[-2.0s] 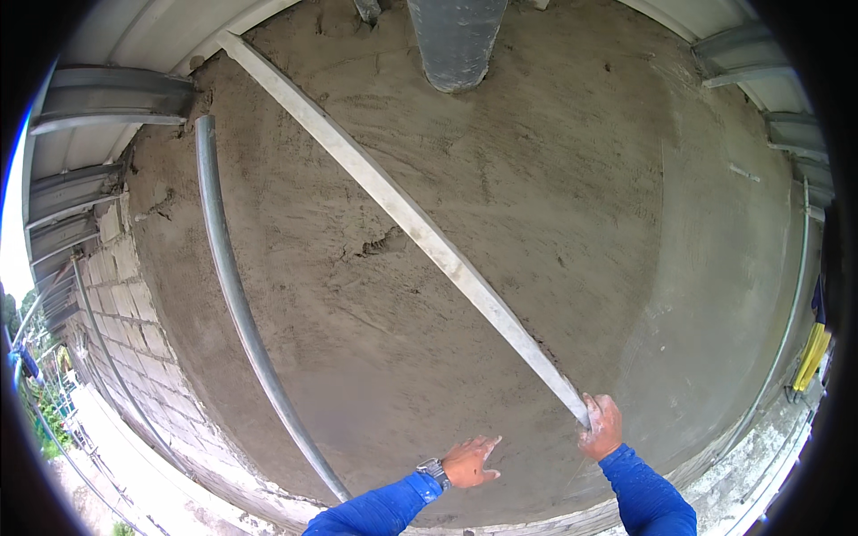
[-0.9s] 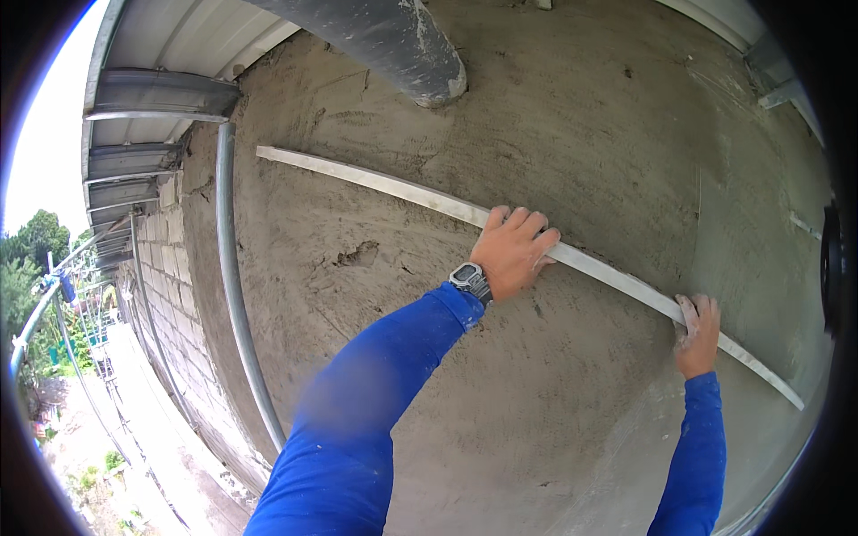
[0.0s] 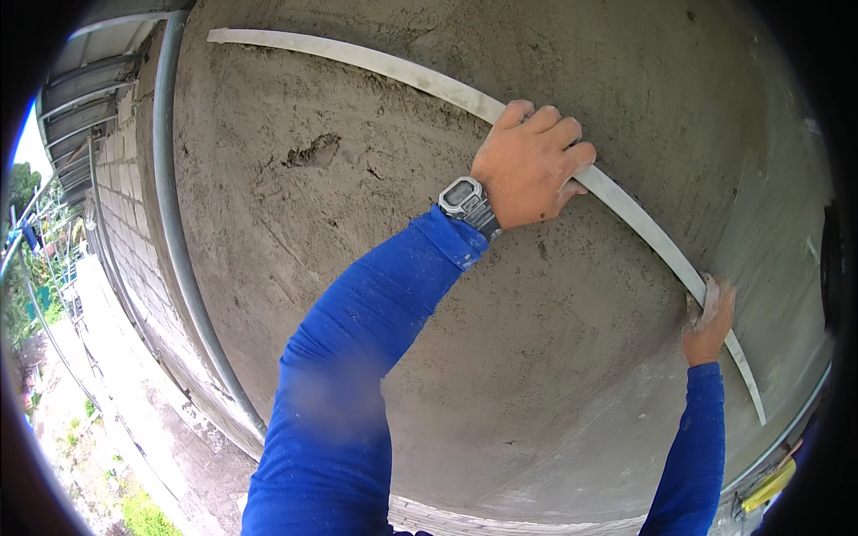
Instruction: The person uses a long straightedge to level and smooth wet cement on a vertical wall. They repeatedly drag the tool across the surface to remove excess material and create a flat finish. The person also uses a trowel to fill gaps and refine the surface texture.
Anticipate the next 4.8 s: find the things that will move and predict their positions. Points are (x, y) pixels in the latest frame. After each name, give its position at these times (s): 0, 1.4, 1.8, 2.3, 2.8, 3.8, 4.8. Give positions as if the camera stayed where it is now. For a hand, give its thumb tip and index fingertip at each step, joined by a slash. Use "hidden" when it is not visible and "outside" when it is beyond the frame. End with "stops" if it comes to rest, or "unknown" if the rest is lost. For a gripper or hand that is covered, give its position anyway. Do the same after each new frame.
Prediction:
long aluminum straightedge: (563, 158) (635, 188) (555, 148) (577, 231) (588, 230) (585, 190) (592, 186)
left hand: (576, 188)/(583, 161) (578, 155)/(582, 123) (570, 186)/(573, 152) (586, 255)/(604, 225) (595, 250)/(603, 218) (557, 193)/(549, 151) (565, 179)/(542, 131)
right hand: (698, 295)/(707, 274) (709, 278)/(720, 255) (698, 290)/(710, 266) (708, 344)/(719, 323) (714, 338)/(721, 316) (709, 296)/(720, 274) (717, 289)/(729, 268)

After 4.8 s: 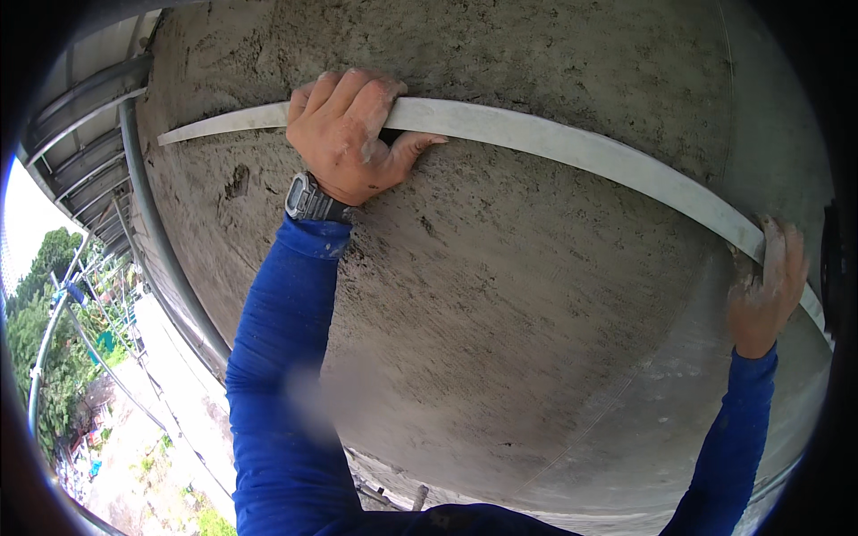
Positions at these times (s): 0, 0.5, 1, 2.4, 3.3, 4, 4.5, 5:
long aluminum straightedge: (496, 127) (493, 69) (507, 119) (494, 63) (483, 131) (424, 21) (411, 167) (417, 204)
left hand: (448, 131)/(390, 86) (390, 90)/(338, 56) (473, 123)/(422, 80) (446, 72)/(396, 31) (463, 137)/(447, 95) (343, 30)/outside (370, 169)/(376, 135) (399, 204)/(406, 181)
right hand: (757, 246)/(770, 212) (724, 176)/(735, 131) (762, 258)/(771, 219) (753, 223)/(766, 188) (721, 302)/(744, 280) (663, 165)/(686, 133) (618, 363)/(636, 337) (604, 384)/(621, 358)

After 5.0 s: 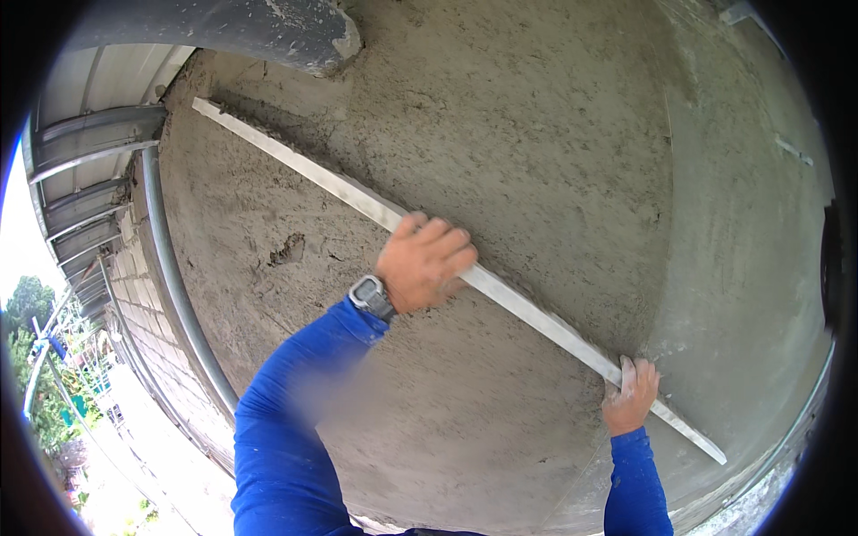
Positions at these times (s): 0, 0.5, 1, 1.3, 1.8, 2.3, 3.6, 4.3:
long aluminum straightedge: (463, 268) (449, 208) (459, 254) (454, 209) (482, 277) (534, 207) (452, 242) (447, 203)
left hand: (452, 268)/(465, 249) (388, 187)/(387, 155) (443, 253)/(459, 232) (380, 175)/(383, 143) (474, 282)/(492, 263) (409, 153)/(403, 120) (392, 202)/(406, 181) (363, 152)/(370, 126)
right hand: (615, 380)/(624, 355) (582, 316)/(592, 286) (614, 382)/(622, 350) (587, 316)/(590, 277) (626, 393)/(634, 366) (618, 280)/(624, 246) (615, 384)/(626, 358) (600, 346)/(612, 319)

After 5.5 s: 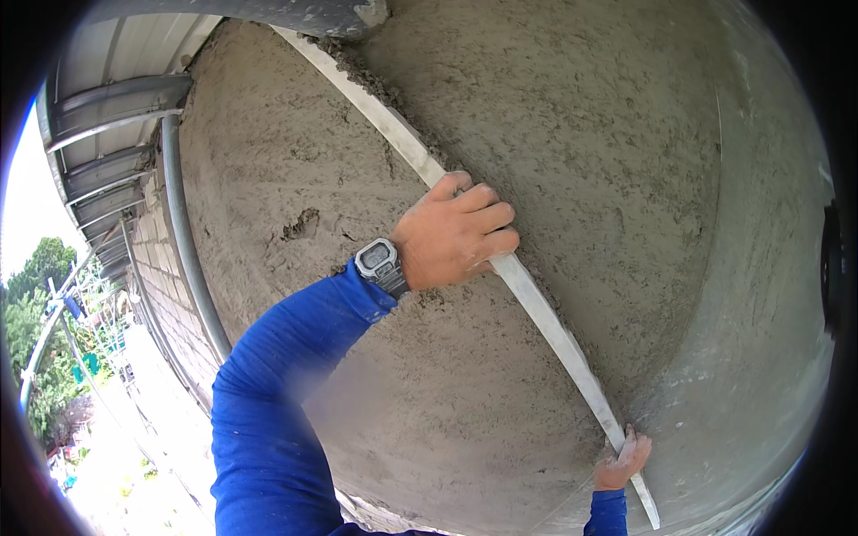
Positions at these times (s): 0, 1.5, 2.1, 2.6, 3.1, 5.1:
long aluminum straightedge: (492, 249) (472, 232) (470, 219) (454, 281) (558, 245) (310, 304)
left hand: (475, 263)/(502, 246) (423, 204)/(445, 187) (414, 188)/(432, 164) (445, 309)/(458, 294) (543, 363)/(549, 350) (320, 322)/(301, 309)
right hand: (617, 447)/(632, 426) (584, 433)/(600, 408) (589, 423)/(604, 402) (600, 461)/(615, 445) (629, 481)/(654, 460) (691, 385)/(695, 372)

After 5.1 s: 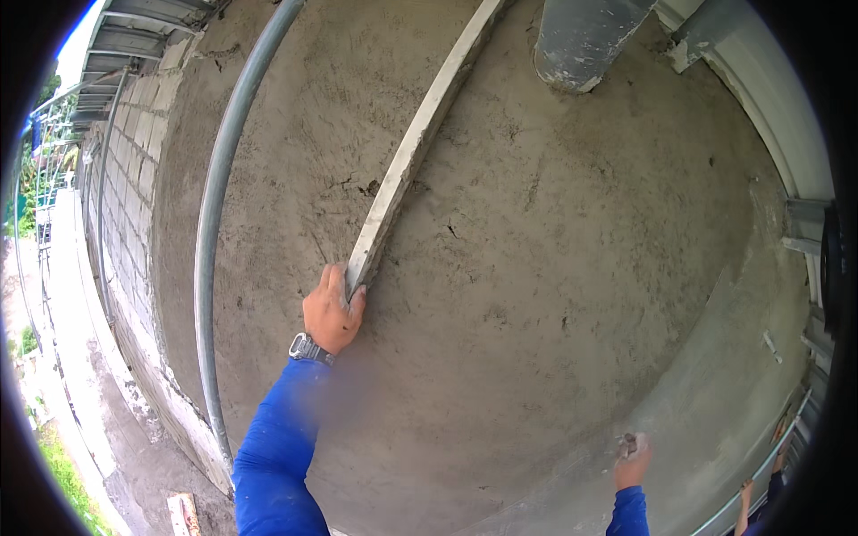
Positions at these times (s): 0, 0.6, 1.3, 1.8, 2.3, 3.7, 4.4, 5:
long aluminum straightedge: (357, 268) (388, 274) (405, 310) (377, 299) (387, 314) (394, 275) (420, 314) (420, 311)
left hand: (359, 291)/(345, 269) (392, 298)/(377, 280) (408, 325)/(393, 311) (392, 301)/(371, 290) (402, 303)/(380, 285) (401, 297)/(385, 279) (422, 329)/(406, 312) (422, 332)/(406, 314)
right hand: (622, 449)/(628, 440) (681, 362)/(693, 363) (680, 357)/(690, 361) (701, 349)/(709, 353) (700, 356)/(709, 355) (683, 360)/(693, 363) stops

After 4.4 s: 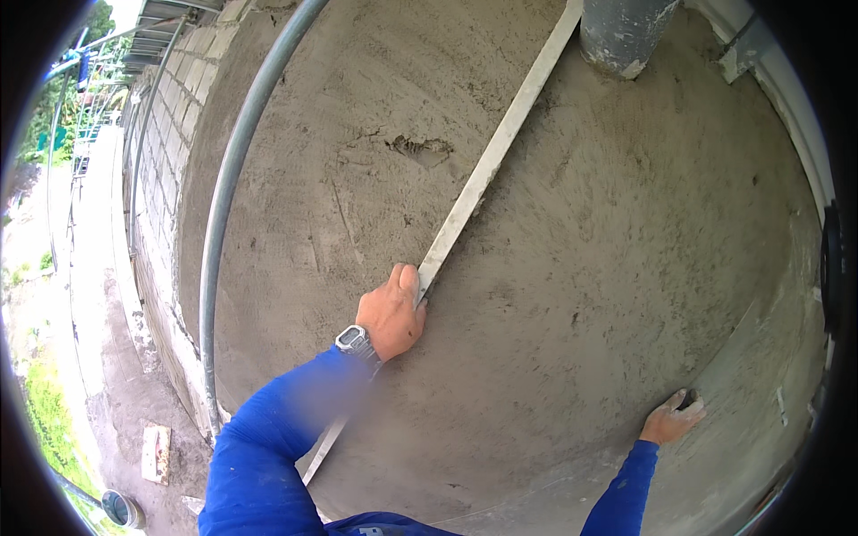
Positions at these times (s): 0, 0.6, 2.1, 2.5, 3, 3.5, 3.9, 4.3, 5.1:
long aluminum straightedge: (422, 279) (423, 276) (403, 272) (428, 265) (431, 263) (400, 247) (415, 264) (421, 299) (480, 349)
left hand: (422, 296)/(408, 273) (421, 299)/(408, 276) (401, 290)/(387, 272) (426, 284)/(414, 266) (428, 279)/(415, 257) (403, 295)/(386, 265) (412, 357)/(398, 330) (426, 388)/(410, 375) (454, 416)/(442, 406)
right hand: (687, 388)/(697, 394) (689, 390)/(697, 397) (692, 401)/(700, 405) (690, 402)/(698, 404) (683, 397)/(694, 400) (668, 393)/(682, 394) (661, 399)/(677, 397) (660, 401)/(671, 399) (666, 393)/(672, 396)

